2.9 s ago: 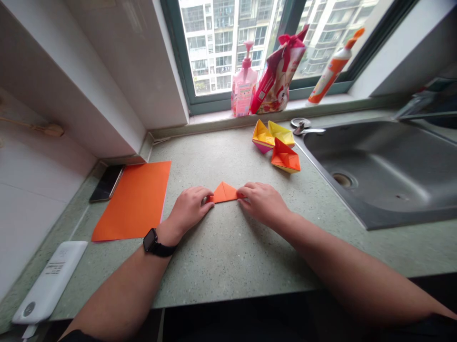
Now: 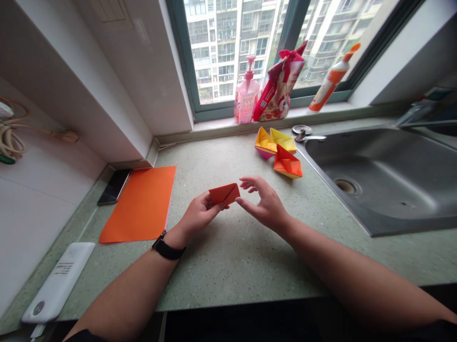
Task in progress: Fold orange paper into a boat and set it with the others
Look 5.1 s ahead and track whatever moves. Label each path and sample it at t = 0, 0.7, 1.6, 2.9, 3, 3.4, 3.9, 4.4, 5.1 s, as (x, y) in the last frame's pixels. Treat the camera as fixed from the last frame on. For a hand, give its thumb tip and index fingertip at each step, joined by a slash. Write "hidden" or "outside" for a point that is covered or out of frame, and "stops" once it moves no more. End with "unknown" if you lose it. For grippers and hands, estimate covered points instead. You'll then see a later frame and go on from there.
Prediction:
orange folded paper boat: (224, 195) (228, 203) (232, 194) (226, 204) (227, 204) (231, 207) (234, 210) (229, 208) (227, 209)
left hand: (227, 205)/(229, 193) (230, 208)/(232, 206) (221, 201)/(220, 209) (226, 212)/(227, 215) (226, 212)/(227, 216) (228, 215)/(231, 219) (226, 215)/(229, 219) (227, 212)/(230, 208) (228, 211)/(230, 210)
right hand: (236, 198)/(236, 183) (235, 200)/(232, 205) (244, 190)/(243, 195) (233, 209)/(229, 212) (234, 208)/(229, 210) (231, 210)/(225, 208) (233, 206)/(227, 204) (237, 202)/(229, 204) (234, 205)/(233, 207)

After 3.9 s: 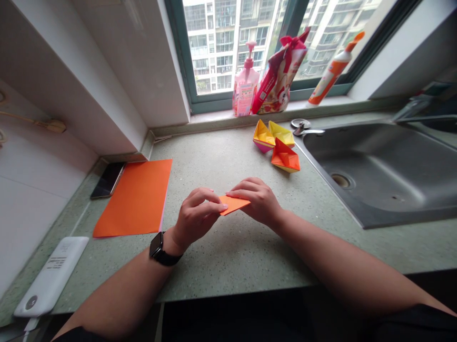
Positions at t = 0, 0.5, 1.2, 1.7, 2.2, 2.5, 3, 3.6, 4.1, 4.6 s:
orange folded paper boat: (231, 203) (226, 202) (225, 202) (225, 204) (227, 201) (227, 202) (229, 206) (227, 197) (224, 192) (227, 187)
left hand: (223, 208)/(227, 212) (225, 206)/(228, 202) (226, 204)/(227, 203) (227, 205)/(227, 206) (224, 202)/(222, 204) (226, 205)/(227, 208) (227, 207)/(228, 209) (220, 199)/(220, 201) (213, 191)/(213, 194) (222, 199)/(216, 184)
right hand: (230, 200)/(224, 197) (234, 195)/(226, 197) (231, 198)/(230, 200) (230, 202)/(230, 207) (232, 200)/(232, 203) (232, 201)/(233, 208) (230, 205)/(231, 212) (234, 197)/(237, 204) (238, 189)/(239, 193) (236, 184)/(234, 179)

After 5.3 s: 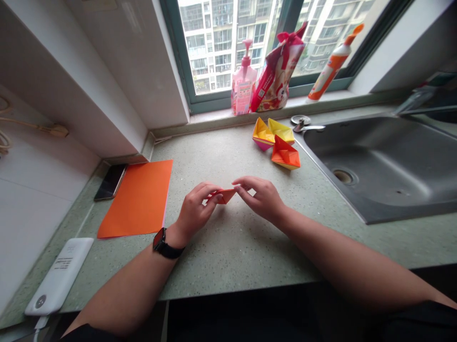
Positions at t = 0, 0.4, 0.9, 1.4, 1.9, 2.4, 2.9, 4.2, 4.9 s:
orange folded paper boat: (224, 196) (226, 202) (225, 203) (223, 203) (219, 188) (223, 176) (231, 185) (225, 184) (223, 198)
left hand: (220, 195)/(224, 193) (225, 200)/(230, 195) (224, 199)/(226, 201) (225, 200)/(226, 202) (197, 176)/(196, 180) (188, 173)/(189, 179) (225, 206)/(217, 186) (226, 201)/(227, 198) (231, 203)/(232, 202)
right hand: (235, 188)/(232, 189) (231, 196)/(229, 198) (230, 200)/(232, 203) (233, 200)/(233, 204) (242, 181)/(243, 183) (256, 167)/(257, 170) (252, 175)/(253, 178) (229, 198)/(222, 181) (227, 214)/(219, 183)

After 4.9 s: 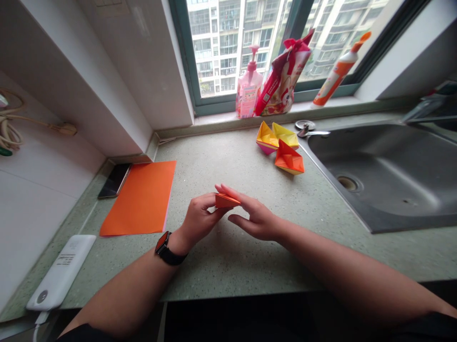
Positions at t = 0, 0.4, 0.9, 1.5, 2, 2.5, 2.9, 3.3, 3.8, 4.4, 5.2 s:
orange folded paper boat: (226, 200) (215, 189) (213, 192) (219, 194) (216, 189) (214, 188) (213, 183) (214, 182) (219, 186) (222, 204) (223, 207)
left hand: (233, 206)/(235, 205) (230, 202)/(227, 197) (230, 202)/(223, 202) (229, 200)/(224, 197) (221, 192)/(219, 193) (219, 192)/(217, 190) (216, 190)/(211, 192) (216, 188)/(210, 194) (219, 189)/(213, 195) (218, 198)/(214, 201) (224, 205)/(229, 190)
right hand: (229, 217)/(222, 186) (229, 207)/(220, 194) (226, 207)/(218, 202) (229, 202)/(226, 207) (228, 203)/(227, 210) (232, 197)/(232, 205) (232, 197)/(230, 205) (229, 197)/(224, 202) (230, 197)/(228, 205) (229, 206)/(222, 197) (230, 210)/(223, 199)

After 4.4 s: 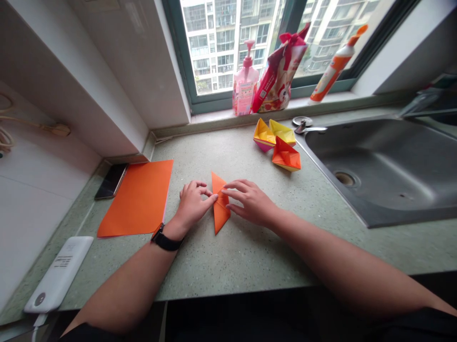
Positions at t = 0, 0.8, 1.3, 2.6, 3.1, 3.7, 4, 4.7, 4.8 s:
left hand: (216, 196)/(212, 200) (222, 203)/(227, 189) (222, 202)/(228, 188) (228, 217)/(234, 202) (224, 236)/(234, 219) (227, 247)/(235, 218) (221, 258)/(230, 228) (208, 194)/(211, 196) (209, 192)/(211, 194)
right hand: (227, 204)/(220, 195) (228, 208)/(221, 197) (229, 212)/(229, 209) (236, 195)/(226, 194) (238, 199)/(224, 196) (235, 205)/(223, 193) (236, 203)/(223, 193) (238, 197)/(225, 186) (236, 195)/(227, 184)

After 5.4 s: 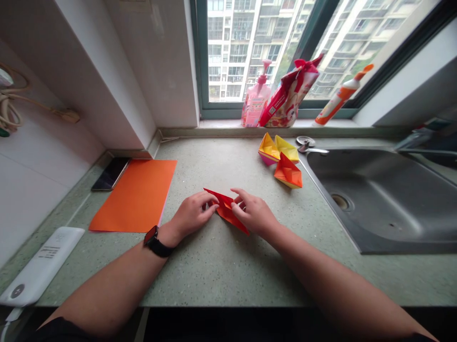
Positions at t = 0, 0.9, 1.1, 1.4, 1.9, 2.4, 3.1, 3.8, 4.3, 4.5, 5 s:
orange folded paper boat: (226, 209) (224, 207) (227, 211) (226, 216) (228, 232) (212, 195) (238, 186) (337, 154) (335, 157) (336, 158) (264, 177)
orange and yellow nested paper boats: (288, 173) (288, 173) (288, 173) (288, 173) (288, 173) (288, 173) (288, 173) (288, 173) (293, 182) (295, 186) (210, 173)
left hand: (216, 206)/(218, 207) (218, 208)/(225, 205) (220, 208)/(226, 205) (218, 213)/(221, 205) (218, 218)/(226, 215) (207, 196)/(201, 194) (208, 202)/(208, 194) (264, 184)/(262, 182) unknown
right hand: (232, 206)/(228, 193) (231, 204)/(228, 198) (230, 207)/(226, 203) (232, 211)/(229, 211) (238, 214)/(234, 218) (233, 210)/(238, 212) (243, 190)/(243, 195) (341, 153)/(334, 165) (333, 158)/(329, 167) (338, 159)/(333, 169) (268, 175)/(268, 179)

